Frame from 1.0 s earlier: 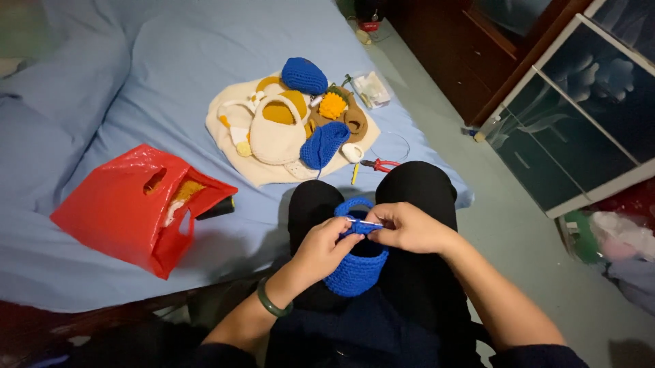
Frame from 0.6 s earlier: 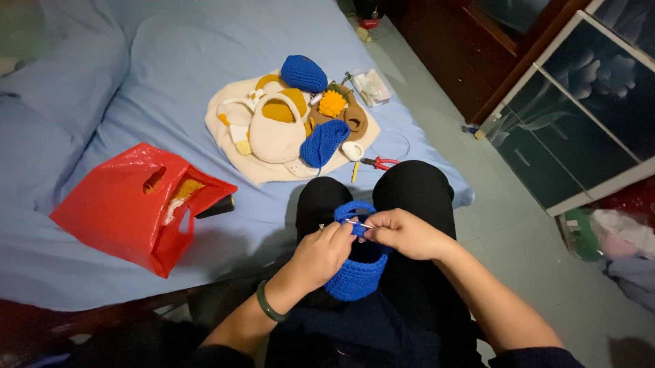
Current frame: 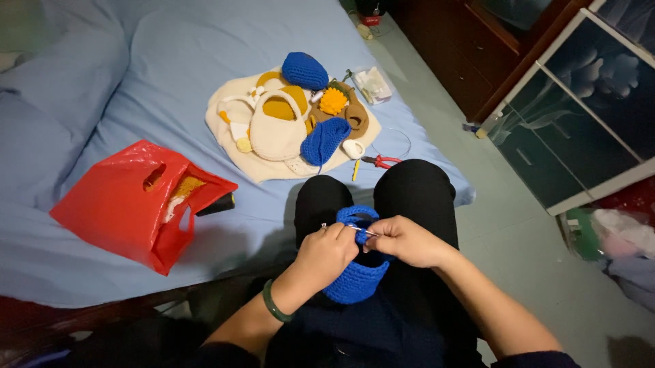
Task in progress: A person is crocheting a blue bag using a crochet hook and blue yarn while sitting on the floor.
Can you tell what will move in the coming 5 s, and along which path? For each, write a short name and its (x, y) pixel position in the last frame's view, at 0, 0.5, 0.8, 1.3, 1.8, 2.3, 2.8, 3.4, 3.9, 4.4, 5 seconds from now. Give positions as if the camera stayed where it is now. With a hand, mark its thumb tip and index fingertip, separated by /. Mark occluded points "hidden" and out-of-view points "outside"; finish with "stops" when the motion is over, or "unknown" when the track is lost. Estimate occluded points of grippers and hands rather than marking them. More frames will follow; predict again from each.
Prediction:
crochet hook with pink handle: (376, 235) (375, 239) (374, 242) (384, 243) (404, 245) (400, 237) (399, 244) (398, 249) (419, 262) (396, 260) (405, 258)
left hand: (355, 242)/(349, 241) (365, 250)/(357, 242) (361, 250)/(352, 246) (348, 254)/(357, 246) (363, 249)/(356, 253) (353, 243)/(362, 248) (362, 253)/(366, 247) (367, 266)/(369, 261) (368, 260)/(373, 246) (367, 253)/(366, 247) (369, 252)/(369, 260)
right hand: (368, 243)/(373, 256) (376, 240)/(374, 254) (372, 247)/(371, 261) (377, 254)/(375, 258) (378, 251)/(378, 246) (381, 244)/(378, 233) (400, 246)/(392, 241) (403, 252)/(381, 253) (405, 271)/(389, 246) (393, 267)/(382, 247) (417, 263)/(391, 256)

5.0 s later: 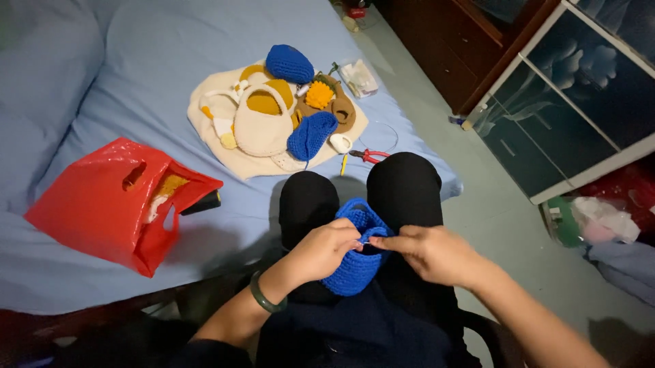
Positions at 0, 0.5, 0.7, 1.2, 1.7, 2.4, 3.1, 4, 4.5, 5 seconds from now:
crochet hook with pink handle: (394, 246) (389, 248) (387, 242) (383, 240) (381, 240) (398, 238) (386, 232) (377, 201) (369, 196) (371, 201)
left hand: (358, 241)/(358, 250) (355, 246)/(353, 256) (352, 240)/(353, 240) (356, 236)/(353, 206) (364, 247)/(357, 242) (366, 253)/(359, 249) (370, 252)/(362, 249) (348, 229)/(348, 240) (346, 233)/(343, 249) (338, 233)/(343, 251)
right hand: (406, 251)/(380, 245) (393, 248)/(365, 232) (394, 245)/(368, 233) (381, 242)/(365, 228) (378, 242)/(378, 232) (406, 233)/(399, 239) (381, 230)/(386, 235) (352, 246)/(356, 246) (351, 239)/(358, 238) (384, 238)/(366, 216)

